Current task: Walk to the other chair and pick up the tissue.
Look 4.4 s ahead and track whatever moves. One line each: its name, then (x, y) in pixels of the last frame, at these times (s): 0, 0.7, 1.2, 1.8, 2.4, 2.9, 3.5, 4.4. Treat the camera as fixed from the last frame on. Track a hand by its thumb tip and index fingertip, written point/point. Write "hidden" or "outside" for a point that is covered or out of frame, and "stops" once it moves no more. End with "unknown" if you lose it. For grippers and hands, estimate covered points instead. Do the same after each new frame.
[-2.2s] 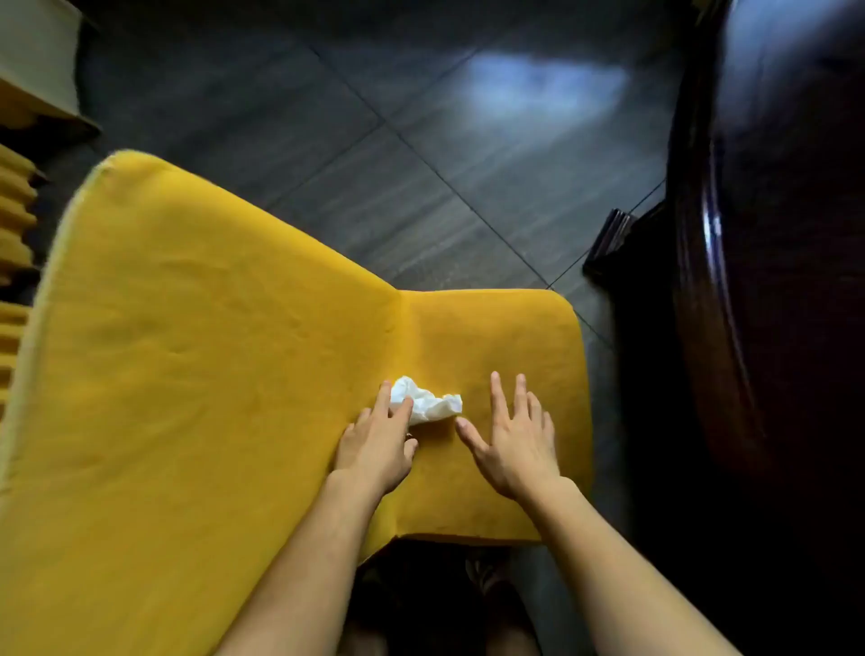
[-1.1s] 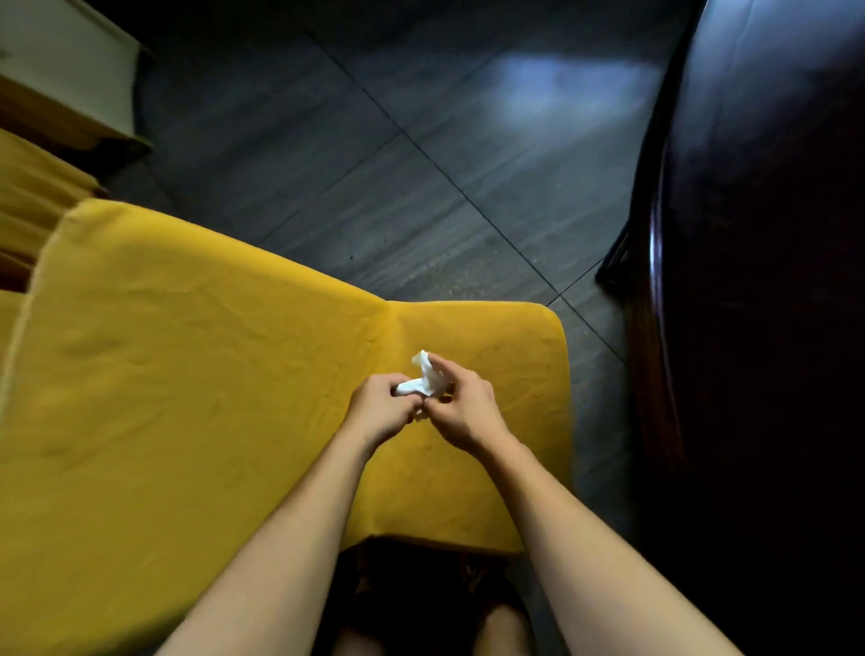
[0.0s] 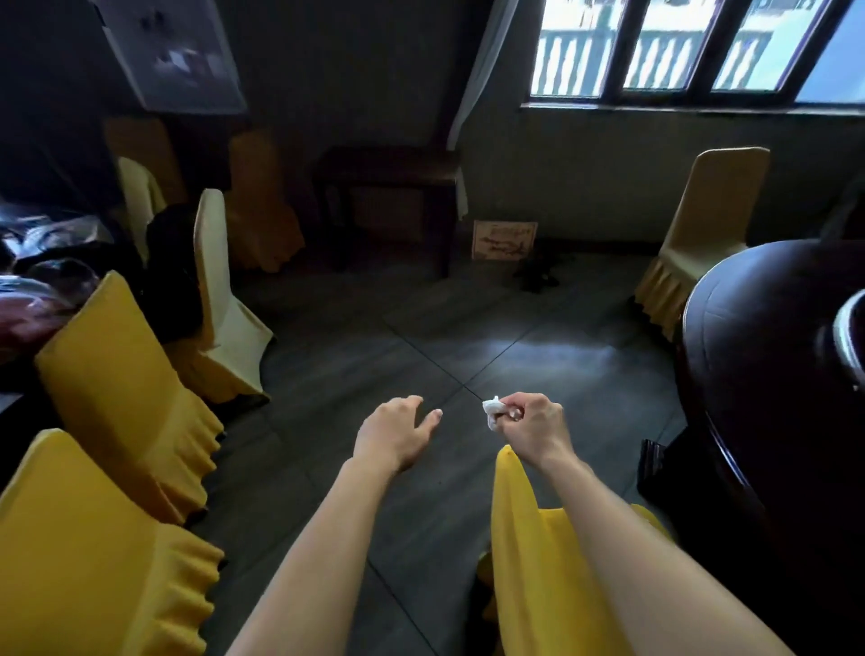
crumpled white tissue: (496, 410) (515, 282) (564, 219) (630, 185) (700, 167) (748, 169) (772, 225) (775, 249)
left hand: (438, 409)/(418, 397) (460, 272)/(450, 271) (517, 209)/(513, 208) (592, 171)/(589, 173) (669, 161)/(665, 165) (721, 167)/(714, 172) (750, 218)/(747, 221) (747, 244)/(747, 247)
right hand: (500, 413)/(496, 419) (518, 282)/(515, 296) (567, 223)/(563, 226) (631, 189)/(628, 192) (701, 170)/(697, 174) (748, 173)/(744, 175) (771, 227)/(767, 225) (776, 249)/(771, 249)

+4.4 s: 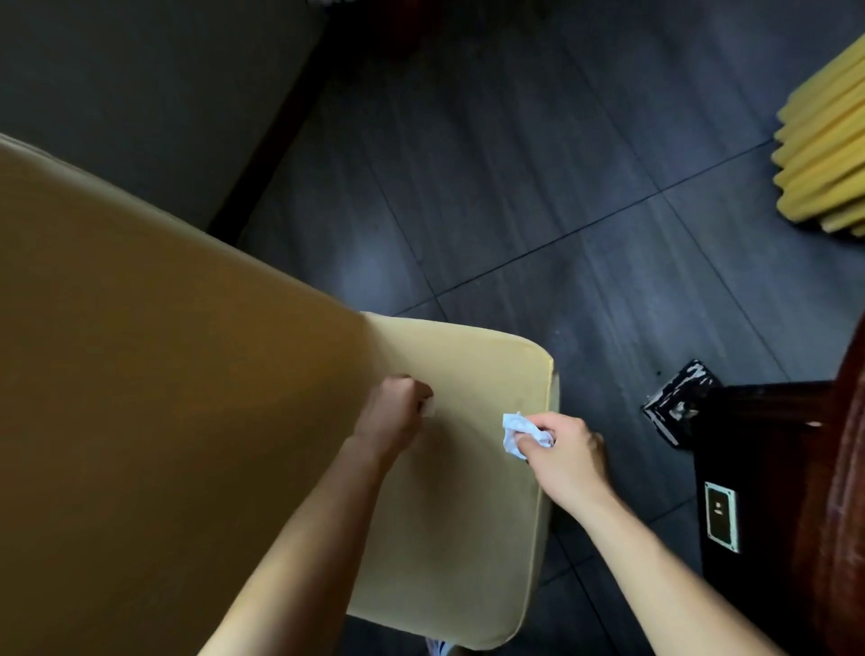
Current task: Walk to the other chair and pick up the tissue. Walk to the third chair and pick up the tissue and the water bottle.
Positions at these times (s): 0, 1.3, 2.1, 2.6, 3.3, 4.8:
crumpled white tissue: (522, 434) hidden hidden outside outside outside
crumpled white tissue: (426, 403) hidden hidden outside outside outside

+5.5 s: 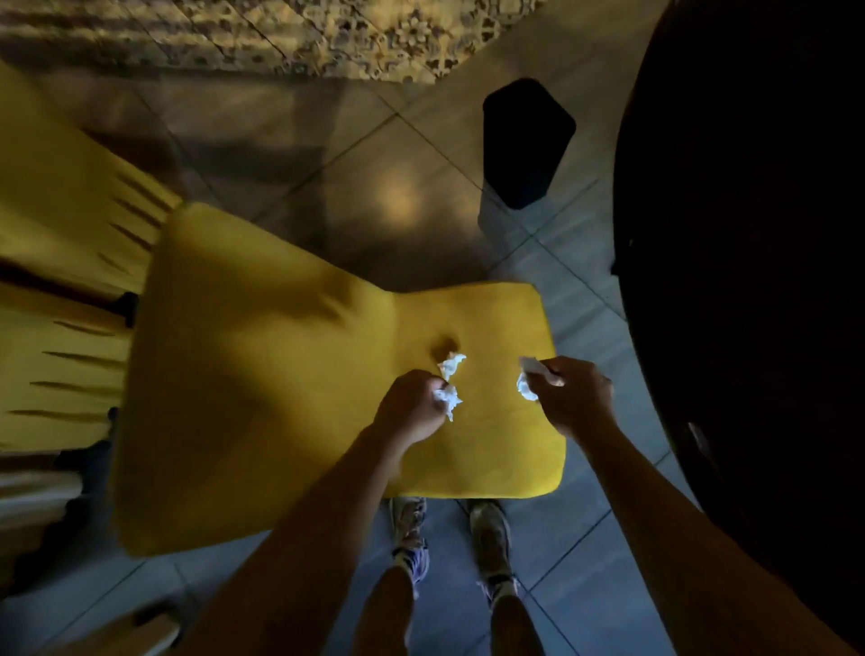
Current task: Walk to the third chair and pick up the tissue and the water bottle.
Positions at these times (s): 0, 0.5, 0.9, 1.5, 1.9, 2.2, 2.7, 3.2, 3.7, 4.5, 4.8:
crumpled white tissue: (531, 379) (530, 392) (541, 367) (395, 168) (136, 157) (53, 123) outside outside outside outside outside
crumpled white tissue: (447, 399) (467, 382) (468, 363) (225, 168) outside outside outside outside outside outside outside
left hand: (445, 395)/(442, 404) (462, 379)/(470, 381) (458, 368)/(469, 351) (222, 178)/(224, 180) outside outside outside outside outside outside outside
right hand: (528, 365)/(529, 383) (528, 385)/(525, 396) (536, 357)/(535, 378) (391, 166)/(392, 177) (119, 142)/(140, 148) (38, 115)/(61, 120) outside outside outside outside outside

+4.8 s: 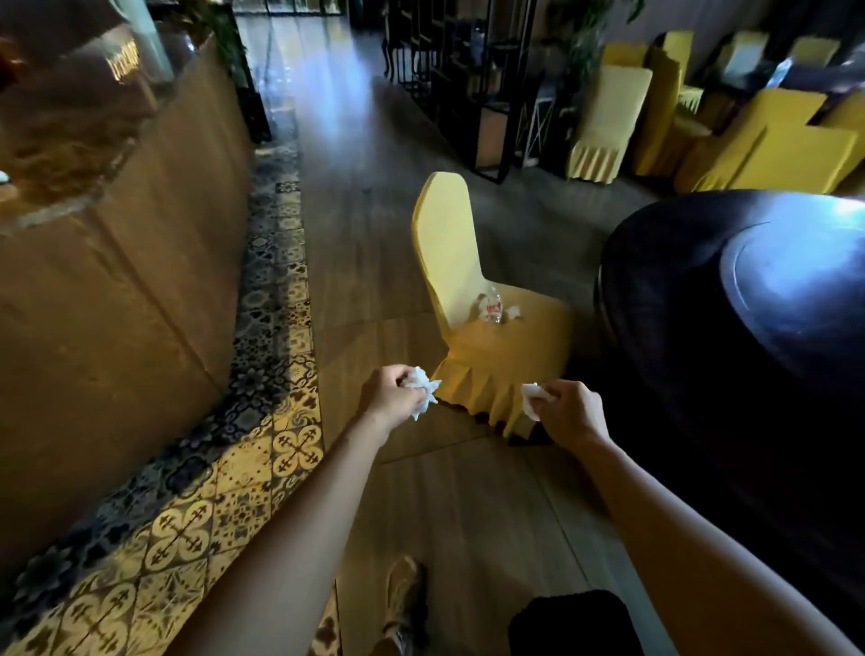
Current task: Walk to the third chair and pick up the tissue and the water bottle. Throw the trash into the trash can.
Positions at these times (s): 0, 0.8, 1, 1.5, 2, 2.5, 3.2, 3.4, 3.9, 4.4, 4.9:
crumpled white tissue: (535, 399) (533, 262) (538, 261) (517, 296) (507, 310) (516, 306) (606, 224) (639, 223) (702, 373) (710, 640) outside
crumpled white tissue: (422, 390) (476, 261) (489, 265) (491, 293) (493, 302) (501, 303) (582, 214) (613, 220) (661, 343) (676, 536) (630, 628)
clear plastic water bottle: (491, 306) (491, 306) (491, 306) (491, 306) (492, 308) (497, 305) (582, 221) (613, 228) (662, 355) (671, 544) (622, 621)
left hand: (426, 392)/(426, 372) (476, 262)/(477, 260) (491, 266)/(488, 260) (494, 295)/(490, 291) (495, 305)/(483, 296) (498, 307)/(496, 302) (582, 220)/(582, 214) (608, 227)/(613, 217) (648, 351)/(662, 345) (665, 541)/(673, 533) (625, 634)/(627, 619)
right hand: (535, 396)/(535, 408) (532, 259)/(533, 263) (538, 259)/(539, 260) (515, 298)/(514, 295) (507, 309)/(507, 309) (515, 306)/(516, 305) (607, 223)/(614, 222) (639, 220)/(647, 220) (695, 372)/(720, 373) (708, 635)/(730, 650) outside

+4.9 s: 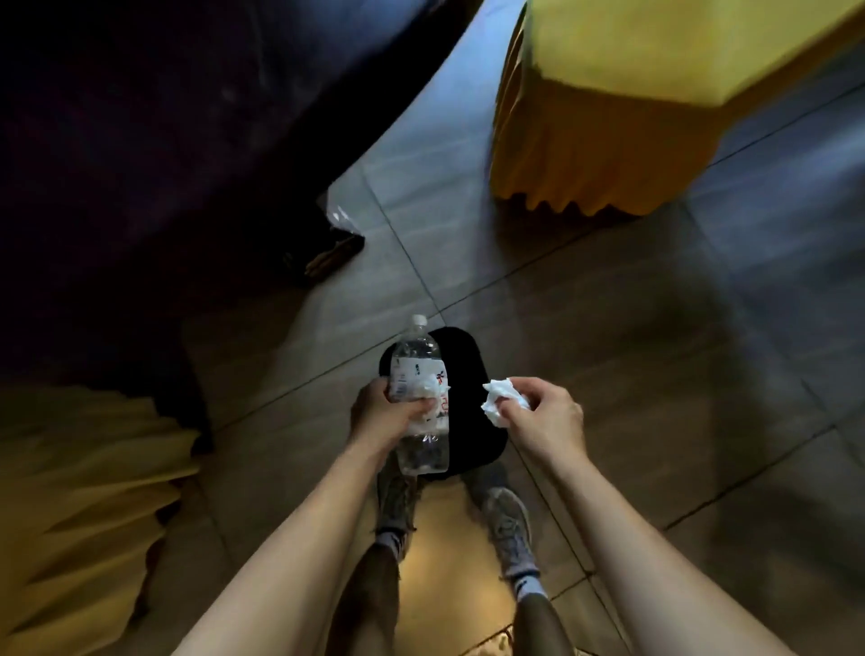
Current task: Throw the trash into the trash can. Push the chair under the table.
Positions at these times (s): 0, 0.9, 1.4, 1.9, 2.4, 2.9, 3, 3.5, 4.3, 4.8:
crumpled white tissue: (503, 400) (449, 404) hidden hidden hidden hidden hidden hidden hidden hidden
clear plastic water bottle: (420, 395) (440, 381) (440, 381) hidden hidden hidden hidden hidden hidden hidden
pale yellow covered chair: (74, 507) (74, 507) (74, 507) (74, 507) (74, 507) (74, 507) (74, 507) (74, 507) outside outside
left hand: (438, 405)/(417, 392) (413, 423)/(399, 407) (362, 433)/(338, 400) unknown
right hand: (505, 402)/(503, 386) (458, 401)/(462, 384) (468, 378)/(472, 349) unknown

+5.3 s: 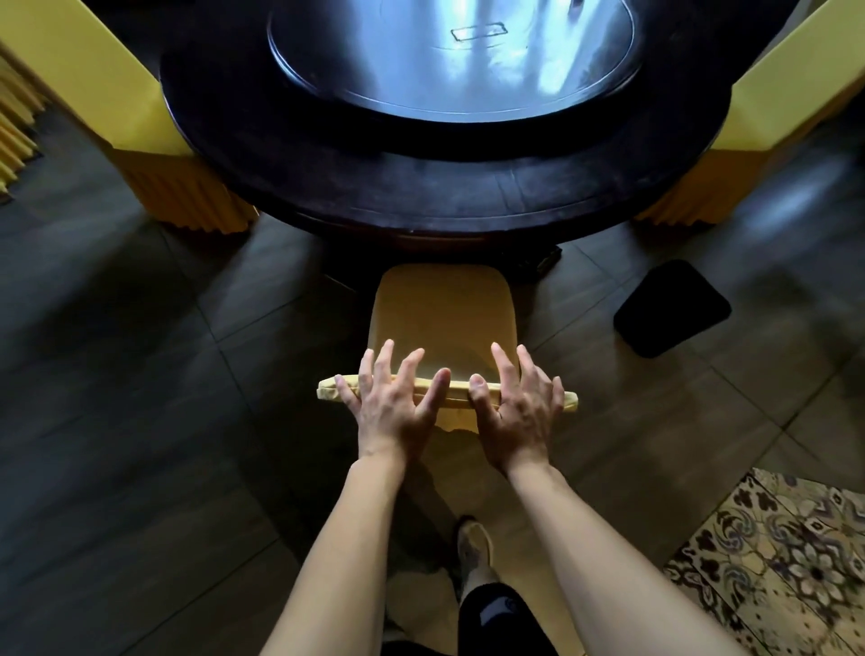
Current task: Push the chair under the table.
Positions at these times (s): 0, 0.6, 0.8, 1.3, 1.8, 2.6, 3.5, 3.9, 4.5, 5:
pale yellow covered chair: (446, 372) (451, 318) (451, 309) (451, 307) (469, 291) (469, 291) (469, 291) hidden hidden hidden
left hand: (441, 372)/(420, 351) (456, 238)/(435, 237) (457, 214)/(435, 211) (458, 202)/(437, 201) (439, 273)/(417, 245) outside outside outside outside outside
right hand: (479, 376)/(495, 348) (491, 244)/(500, 229) (489, 219)/(498, 204) (490, 206)/(499, 192) (490, 237)/(523, 213) outside outside outside outside outside

